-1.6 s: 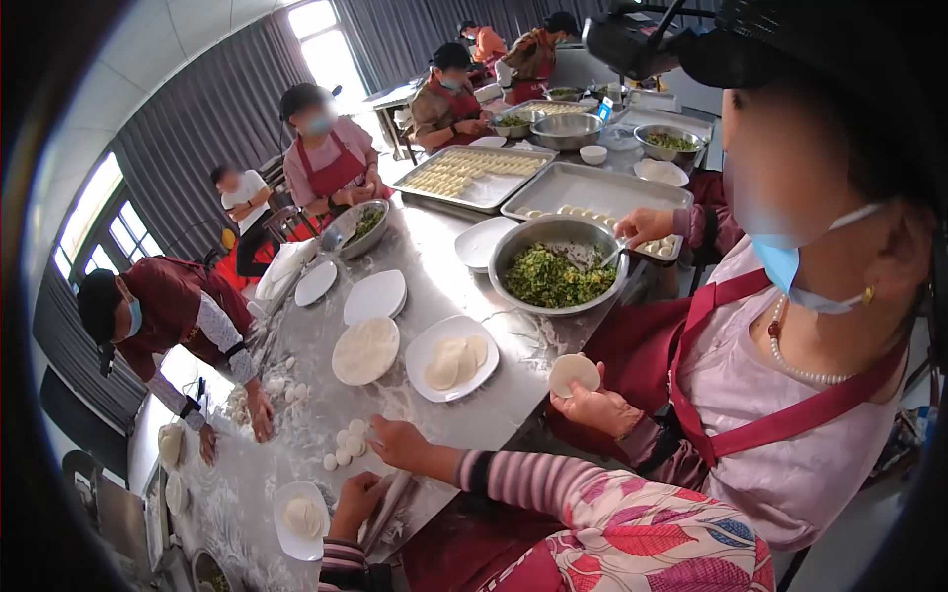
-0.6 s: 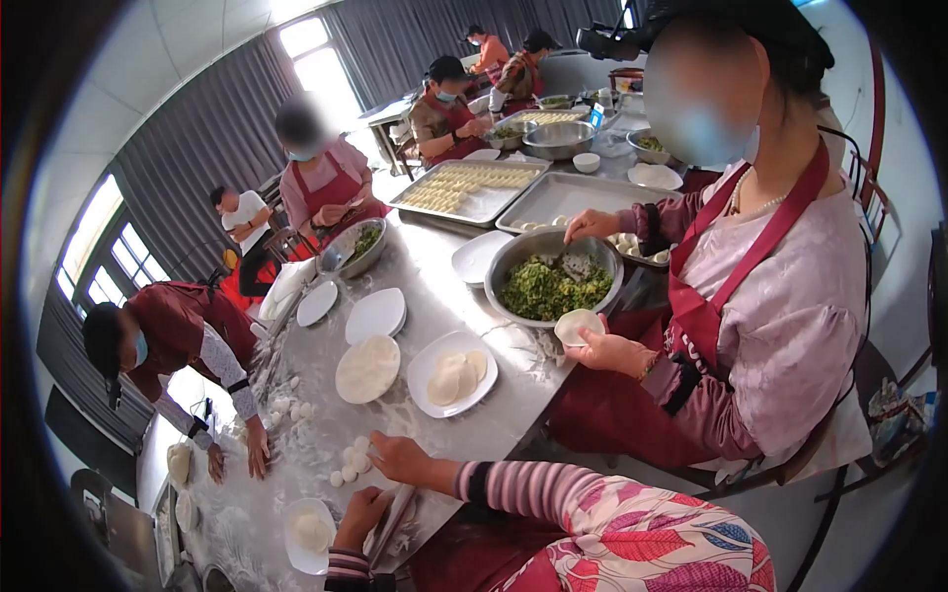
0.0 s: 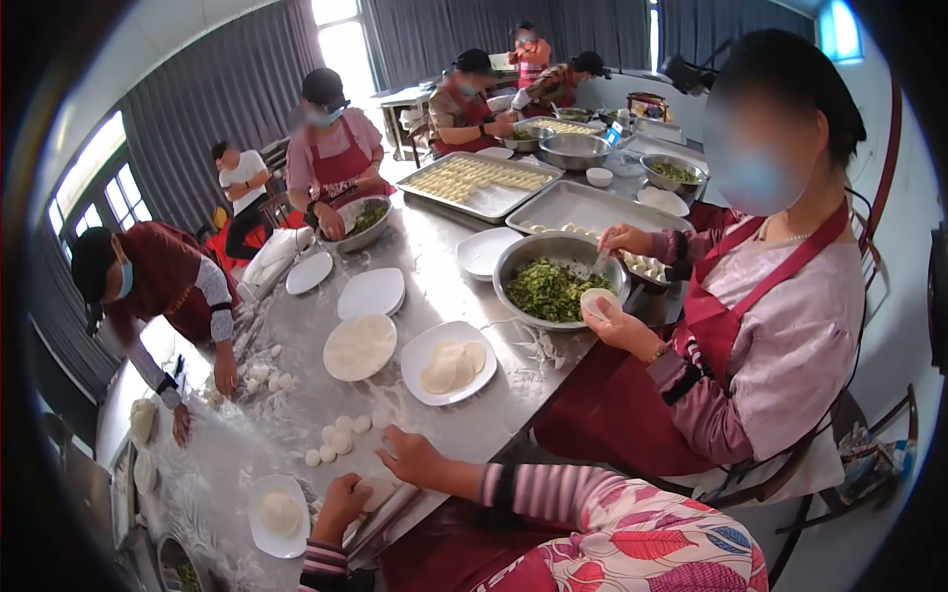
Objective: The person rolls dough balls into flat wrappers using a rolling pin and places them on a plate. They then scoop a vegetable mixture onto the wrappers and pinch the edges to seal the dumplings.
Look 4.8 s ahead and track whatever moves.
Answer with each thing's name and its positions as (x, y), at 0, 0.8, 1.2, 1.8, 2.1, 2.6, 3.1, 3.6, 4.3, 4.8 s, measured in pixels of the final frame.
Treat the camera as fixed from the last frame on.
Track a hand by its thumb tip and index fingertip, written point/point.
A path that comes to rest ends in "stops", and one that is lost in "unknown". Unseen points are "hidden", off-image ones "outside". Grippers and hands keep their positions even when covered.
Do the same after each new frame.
metal rolling pin with handle: (379, 519) (365, 505) (371, 510) (374, 534) (379, 533) (393, 516) (372, 513) (372, 510) (385, 524) (382, 522)
round dough wrapper: (378, 493) (369, 483) (374, 491) (320, 512) (269, 539) (269, 539) hidden hidden hidden hidden
round dough wrapper: hidden (363, 427) (363, 427) (363, 427) (363, 427) (361, 448) (360, 468) (359, 488) (382, 496) (380, 494)
left hand: (370, 491)/(367, 491) (363, 483)/(362, 483) (362, 489)/(362, 490) (308, 514)/(303, 504) (236, 504)/(230, 503) (377, 431)/(378, 423) (367, 491)/(363, 490) (365, 486)/(360, 485) (369, 501)/(367, 501) (367, 500)/(365, 499)
right hand: (379, 451)/(387, 436) (351, 434)/(356, 420) (364, 444)/(370, 428) (389, 464)/(393, 455) (399, 464)/(402, 454) (392, 467)/(395, 453) (363, 446)/(368, 432) (356, 437)/(361, 421) (380, 456)/(387, 439) (383, 459)/(389, 443)

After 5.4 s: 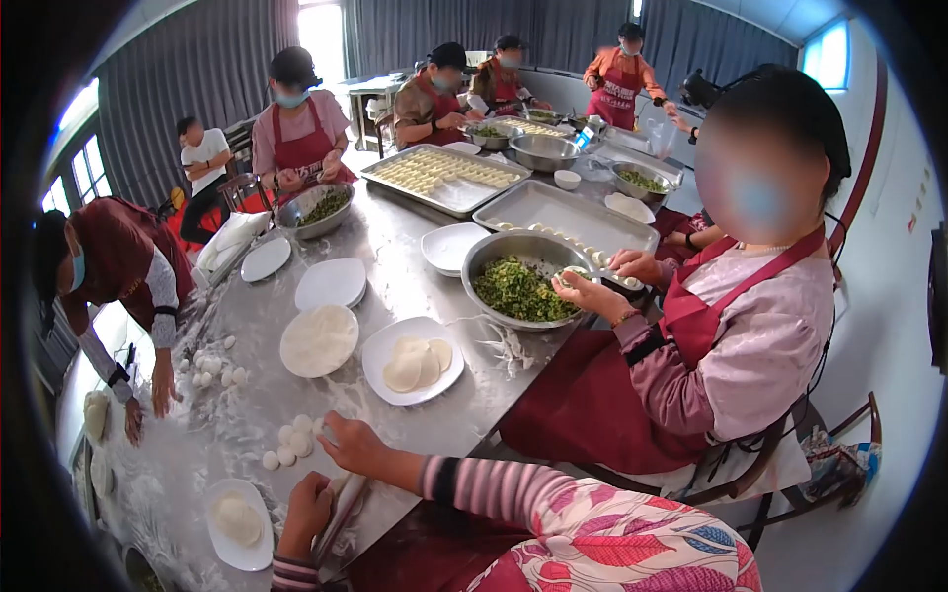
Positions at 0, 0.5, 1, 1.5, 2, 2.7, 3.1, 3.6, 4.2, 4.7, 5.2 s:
metal rolling pin with handle: (339, 512) (340, 513) (336, 508) (336, 505) (338, 508) (346, 525) (349, 540) (362, 530) (342, 524) (355, 535) (352, 534)
round dough wrapper: (335, 485) (334, 483) (329, 485) hidden hidden (307, 522) (204, 539) stops
round dough wrapper: (318, 426) (318, 426) (318, 426) (318, 426) (318, 426) (318, 426) (318, 426) (329, 457) (344, 494) stops
left hand: (328, 491)/(326, 491) (328, 491)/(328, 491) (329, 487)/(326, 487) (331, 482)/(329, 480) (332, 479)/(331, 481) (326, 501)/(323, 498) (230, 495)/(221, 483) (335, 459)/(326, 447) (327, 490)/(324, 489) (332, 499)/(330, 498) (331, 501)/(330, 502)
right hand: (322, 437)/(329, 422) (321, 437)/(328, 422) (314, 434)/(319, 418) (318, 435)/(324, 420) (320, 434)/(323, 420) (341, 448)/(345, 437) (365, 466)/(369, 455) (367, 475)/(372, 464) (336, 449)/(342, 438) (355, 463)/(361, 451) (356, 465)/(360, 452)

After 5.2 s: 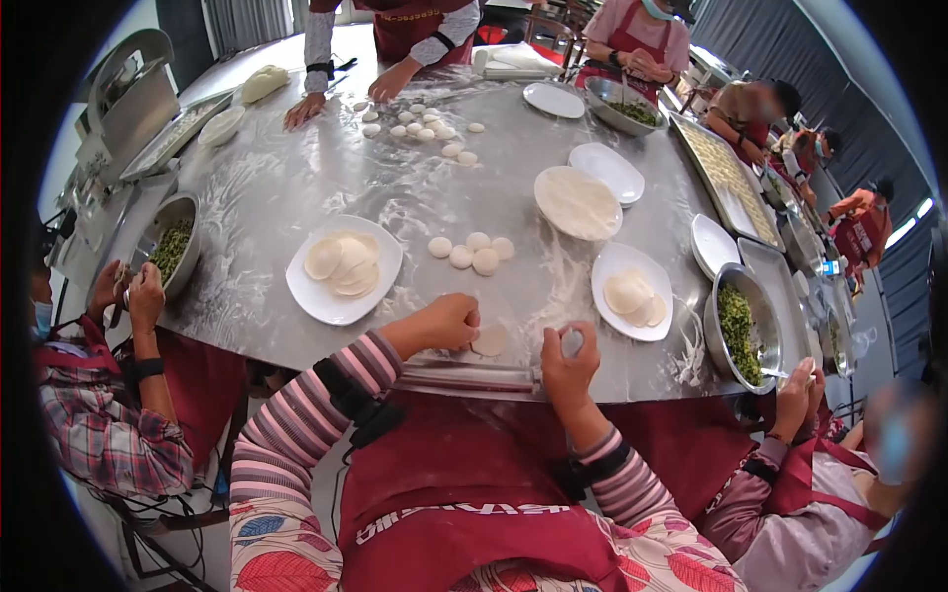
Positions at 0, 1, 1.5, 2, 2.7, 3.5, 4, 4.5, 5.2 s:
metal rolling pin with handle: (471, 379) (474, 372) (484, 362) (487, 355) (481, 363) (495, 378) (501, 363) (484, 378) (480, 352)
round dough wrapper: (490, 339) (494, 342) (499, 335) (499, 329) (502, 335) (410, 284) (356, 252) stops
round dough wrapper: (502, 247) (502, 247) (502, 247) (502, 247) (502, 247) hidden hidden (474, 341) hidden
left hand: (477, 334)/(473, 333) (487, 338)/(481, 334) (488, 336)/(488, 327) (496, 327)/(492, 319) (489, 332)/(484, 322) (494, 265)/(497, 262) (488, 333)/(483, 328) (484, 339)/(480, 334) (483, 323)/(478, 318)
right hand: (548, 331)/(564, 326) (549, 316)/(566, 313) (546, 301)/(563, 297) (544, 289)/(563, 284) (547, 303)/(565, 299) (551, 332)/(569, 327) (544, 295)/(566, 289) (545, 313)/(569, 306) (535, 274)/(555, 269)

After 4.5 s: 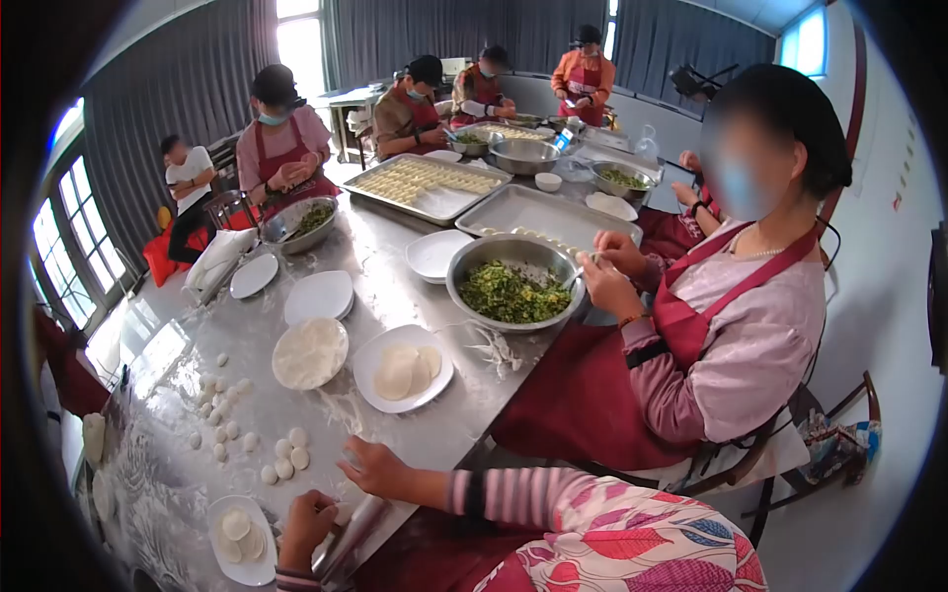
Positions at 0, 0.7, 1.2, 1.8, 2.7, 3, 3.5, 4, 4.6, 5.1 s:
metal rolling pin with handle: (351, 539) (337, 524) (334, 518) (343, 530) (340, 529) (355, 544) (350, 542) (349, 542) (355, 547) (347, 553)
round dough wrapper: (341, 514) hidden hidden (334, 506) (327, 510) (326, 515) (324, 520) (337, 520) (327, 527) (224, 543)
left hand: (336, 511)/(333, 510) (328, 501)/(324, 500) (327, 497)/(324, 497) (331, 507)/(327, 504) (326, 498)/(324, 498) (321, 503)/(323, 502) (321, 514)/(318, 515) (319, 508)/(317, 510) (329, 520)/(324, 516) (251, 492)/(243, 479)
right hand: (340, 465)/(346, 446) (311, 447)/(317, 431) (312, 447)/(315, 429) (337, 460)/(341, 445) (330, 457)/(333, 444) (363, 477)/(369, 465) (350, 470)/(352, 460) (350, 471)/(355, 455) (358, 478)/(358, 471) (360, 479)/(365, 467)

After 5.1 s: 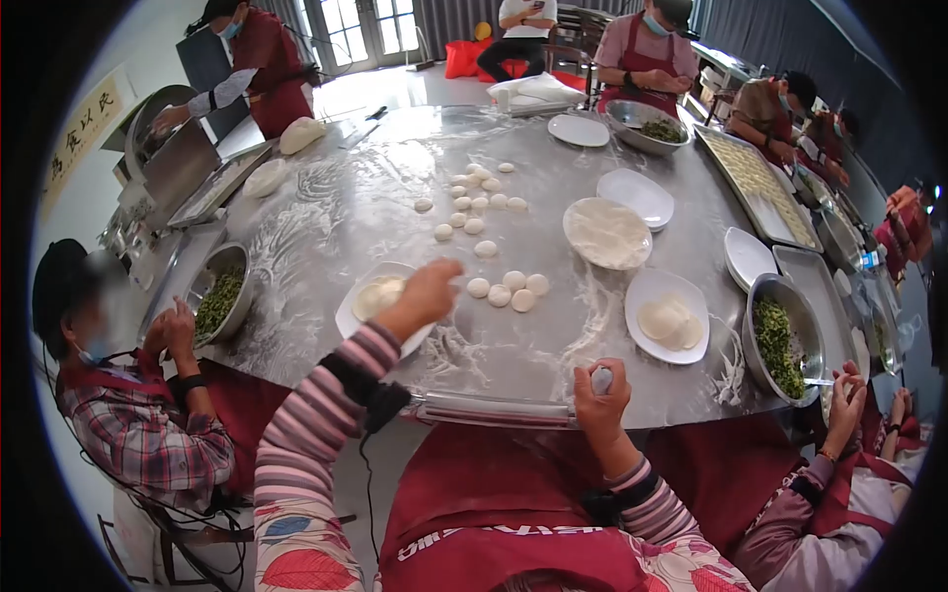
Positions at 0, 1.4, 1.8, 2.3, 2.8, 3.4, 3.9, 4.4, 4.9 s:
metal rolling pin with handle: (493, 411) (503, 411) (505, 409) (501, 410) (505, 408) (514, 379) stops
round dough wrapper: (523, 300) (523, 376) (521, 375) (521, 373) (521, 377) (534, 357) (536, 355) (492, 341) (448, 327)
left hand: (455, 288)/(459, 272) (512, 368)/(514, 363) (509, 363)/(508, 356) (506, 365)/(507, 360) (510, 367)/(512, 362) (525, 359)/(524, 354) (527, 352)/(526, 347) (527, 354)/(526, 348) (517, 351)/(515, 349)
right hand: (579, 370)/(595, 366) (576, 351)/(591, 346) (577, 357)/(592, 353) (575, 354)/(591, 350) (576, 356)/(593, 351) (565, 311)/(581, 307) (563, 309)/(579, 304) (566, 309)/(579, 304) (563, 303)/(577, 297)

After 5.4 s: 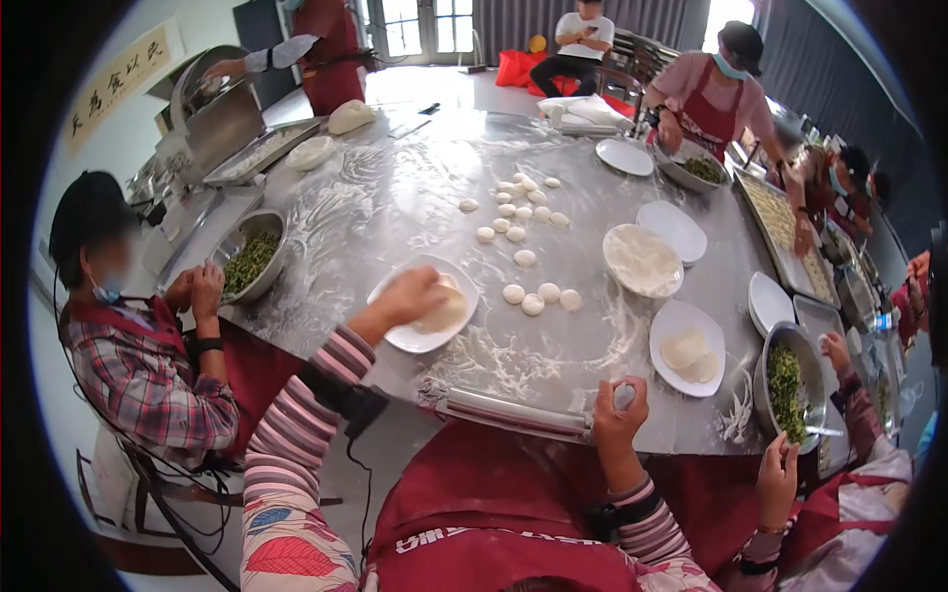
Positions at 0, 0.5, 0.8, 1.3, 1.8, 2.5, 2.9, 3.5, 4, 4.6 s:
metal rolling pin with handle: (515, 414) (550, 425) (534, 414) (531, 406) (538, 406) (542, 400) (537, 387) (530, 411) (527, 415) (528, 402)
round dough wrapper: (441, 308) (424, 297) stops
round dough wrapper: (570, 299) (556, 349) (546, 381) (545, 386) (549, 383) (560, 370) (558, 370) (546, 381) (546, 391) (548, 380)
left hand: (439, 292)/(435, 283) (579, 327)/(583, 319) (545, 373)/(540, 363) (543, 369)/(539, 370) (538, 372)/(538, 370) (545, 371)/(542, 368) (555, 368)/(550, 363) (536, 371)/(537, 364) stops
right hand: (604, 385)/(618, 385) (603, 392)/(620, 392) (604, 381)/(620, 380) (605, 356)/(618, 356) (607, 359)/(618, 355) (608, 355)/(619, 353) (603, 332)/(619, 326) (605, 372)/(620, 369) (604, 370)/(621, 370) (608, 357)/(621, 354)

